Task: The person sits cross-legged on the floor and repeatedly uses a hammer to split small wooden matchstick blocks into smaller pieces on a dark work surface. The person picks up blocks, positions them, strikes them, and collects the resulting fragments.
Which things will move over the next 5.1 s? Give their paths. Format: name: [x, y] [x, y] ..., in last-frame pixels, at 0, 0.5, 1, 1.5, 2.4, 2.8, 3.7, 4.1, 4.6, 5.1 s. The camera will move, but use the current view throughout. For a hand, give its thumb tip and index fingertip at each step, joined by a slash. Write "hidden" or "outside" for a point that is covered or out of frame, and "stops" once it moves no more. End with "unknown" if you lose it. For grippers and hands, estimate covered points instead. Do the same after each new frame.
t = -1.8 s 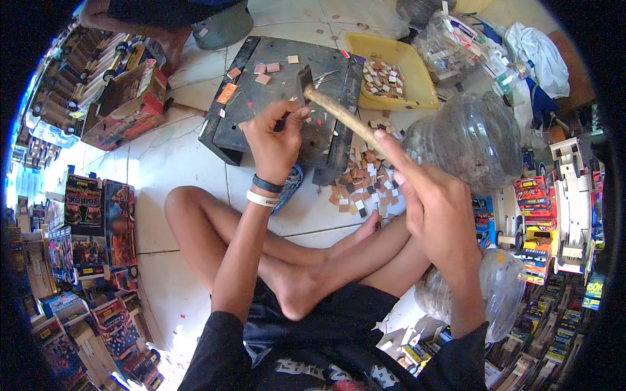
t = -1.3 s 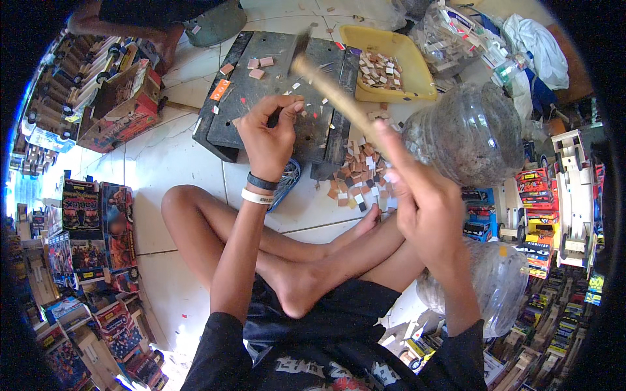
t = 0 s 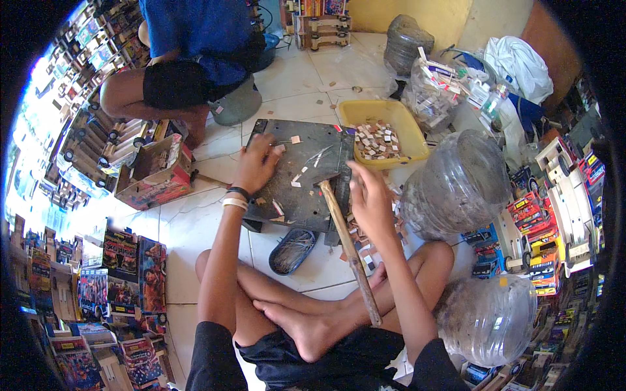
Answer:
wooden-handled hammer: [347, 244] [347, 244] [347, 244] [347, 244] [347, 244] [347, 244] [347, 244] [343, 243] [333, 218] [336, 224]
small square wooden block: hidden hidden [275, 190] [300, 203] stops
small square wooden block: [280, 149] [294, 170] stops
thin metal nail: hidden [323, 153] [325, 166] [323, 175] [310, 191] stops
left hand: [277, 152]/[272, 139] [279, 184]/[278, 170] [271, 191]/[273, 181] [301, 205]/[300, 189] [304, 207]/[297, 191] [304, 207]/[298, 195] [305, 192]/[306, 186] stops
right hand: [351, 184]/[351, 165] [329, 154]/[329, 150] [323, 166]/[322, 143] [318, 182]/[319, 177] [310, 189]/[312, 186] [309, 192]/[311, 188] [310, 199]/[311, 190] [349, 246]/[355, 230] [387, 264]/[373, 227] [392, 265]/[377, 236]

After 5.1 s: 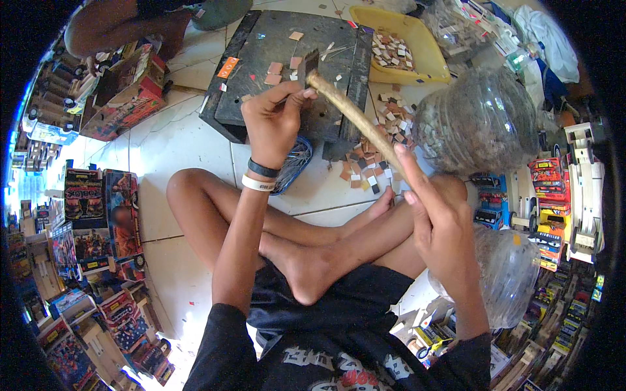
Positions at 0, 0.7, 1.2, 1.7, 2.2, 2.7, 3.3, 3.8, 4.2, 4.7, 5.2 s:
wooden-handled hammer: [367, 127] [385, 137] [367, 168] [363, 156] [362, 169] stops
small square wooden block: [273, 79] [273, 79] [273, 79] [270, 82] [300, 97] [292, 100] [303, 104] stops
thin metal nail: hidden hidden hidden hidden hidden [346, 45] [319, 90] [322, 84] [310, 95] [298, 95] [310, 92]
left hand: [304, 88]/[309, 86] [301, 82]/[307, 79] outside [269, 86]/[266, 71] [302, 104]/[299, 86] [302, 107]/[296, 90] [313, 112]/[303, 103] [313, 112]/[300, 103] [313, 111]/[300, 102] [303, 109]/[295, 102] [304, 93]/[306, 85]
right hand: [420, 195]/[407, 155] [401, 193]/[401, 153] [363, 187]/[363, 159] [359, 161]/[374, 128] [335, 53]/[332, 48] [347, 34]/[348, 31] [320, 85]/[317, 79] [308, 92]/[315, 88] [306, 94]/[313, 89] [300, 95]/[302, 85] [312, 96]/[322, 63]

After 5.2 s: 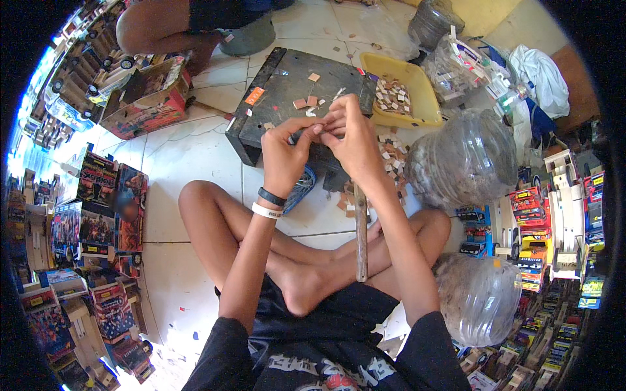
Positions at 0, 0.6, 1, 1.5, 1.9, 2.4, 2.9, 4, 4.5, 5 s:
wooden-handled hammer: [360, 200] [383, 159] [381, 153] [372, 158] [379, 169] [353, 194] stops
small square wooden block: [299, 104] [299, 104] [299, 104] [299, 104] [299, 104] [299, 104] [303, 113] [314, 120] stops
thin metal nail: hidden hidden hidden hidden hidden hidden hidden [351, 86] [335, 100] [329, 107]
left hand: [317, 127]/[318, 121] [314, 122]/[319, 120] [315, 123]/[318, 119] [316, 125]/[319, 122] [310, 125]/[315, 123] [380, 41]/[375, 32] [301, 117]/[297, 109] [317, 127]/[315, 116] stops
right hand: [322, 131]/[334, 104] [392, 229]/[400, 194] [410, 238]/[410, 195] [403, 235]/[404, 195] [401, 237]/[403, 200] [349, 231]/[355, 201] [368, 124]/[374, 108] [363, 91]/[355, 81] [333, 104]/[329, 97] [327, 105]/[328, 105]

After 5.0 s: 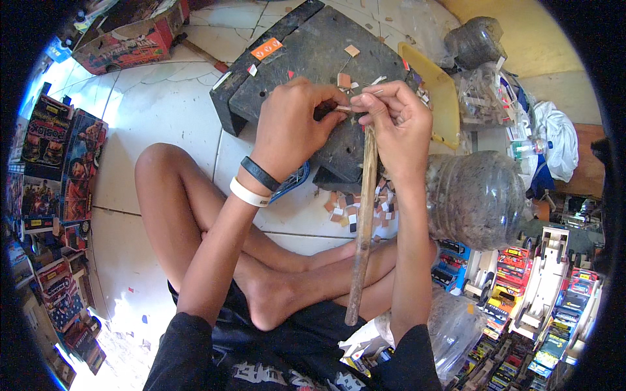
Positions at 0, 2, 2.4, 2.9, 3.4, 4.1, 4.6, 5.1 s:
wooden-handled hammer: [366, 215] [414, 181] [393, 199] [383, 201] [417, 182] [413, 196] [361, 214] [362, 216]
thin metal nail: [364, 96] hidden hidden [353, 103] [349, 98] [346, 98] hidden hidden
left hand: [338, 114]/[337, 101] [341, 110]/[336, 100] [339, 111]/[336, 100] [349, 103]/[350, 94] [345, 93]/[346, 88] [339, 96]/[339, 91] [520, 31]/[518, 13] [337, 83]/[341, 71]
right hand: [363, 92]/[364, 92] [408, 280]/[425, 244] [390, 276]/[404, 242] [382, 271]/[398, 238] [411, 284]/[426, 249] [410, 276]/[427, 238] [339, 265]/[354, 231] [399, 181]/[405, 161]

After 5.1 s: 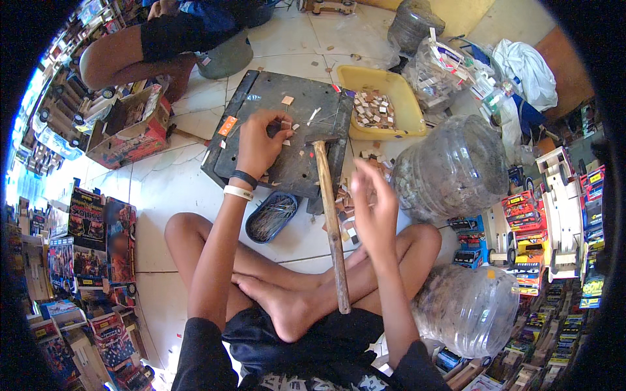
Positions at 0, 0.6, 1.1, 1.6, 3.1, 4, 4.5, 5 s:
wooden-handled hammer: [332, 220] [332, 220] [332, 220] [332, 220] [332, 220] [355, 172] [339, 172] [352, 153]
small square wooden block: [286, 126] [292, 148] [294, 148] [296, 148] [299, 141] [292, 147] stops
thin metal nail: hidden hidden [315, 134] [307, 133] [304, 132] [295, 135] stops
left hand: [288, 129]/[287, 118] [296, 153]/[291, 144] [298, 155]/[291, 148] [297, 155]/[292, 148] [296, 134]/[300, 124] [291, 133]/[297, 129] stops
right hand: [356, 183]/[357, 165] [330, 116]/[333, 110] [318, 134]/[315, 125] [306, 128]/[310, 128] [303, 139]/[303, 131] [375, 229]/[379, 190] [383, 234]/[372, 197] [392, 225]/[384, 184]

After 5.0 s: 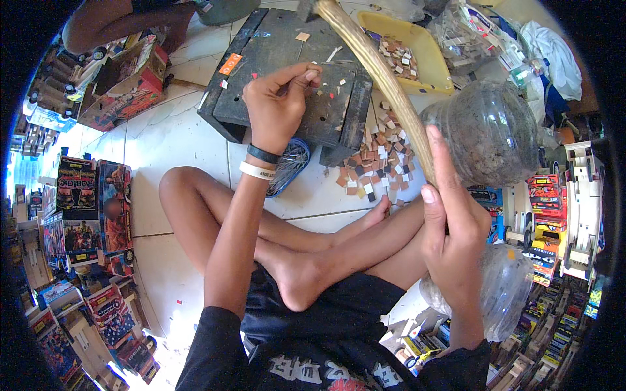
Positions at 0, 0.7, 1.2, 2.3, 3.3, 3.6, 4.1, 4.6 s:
wooden-handled hammer: [394, 90] [380, 147] stops
small square wooden block: [309, 86] [328, 132] [342, 180] [344, 181] [346, 176] [342, 177] [349, 169] [352, 165]
thin metal nail: [315, 74] [315, 115] [331, 169] [333, 170] [332, 165] [327, 165] [337, 154] [342, 149]
left hand: [307, 73]/[313, 67] [299, 102]/[311, 93] [312, 157]/[321, 150] [326, 152]/[314, 155] [304, 137]/[318, 150] [310, 138]/[314, 144] [326, 133]/[328, 116] [336, 123]/[339, 110]
right hand: [430, 187]/[426, 136] [360, 167]/[382, 129] [344, 189]/[347, 170] [341, 190]/[343, 162] [340, 182]/[342, 158] [336, 183]/[334, 160] [343, 178]/[348, 150] [344, 175]/[348, 150]

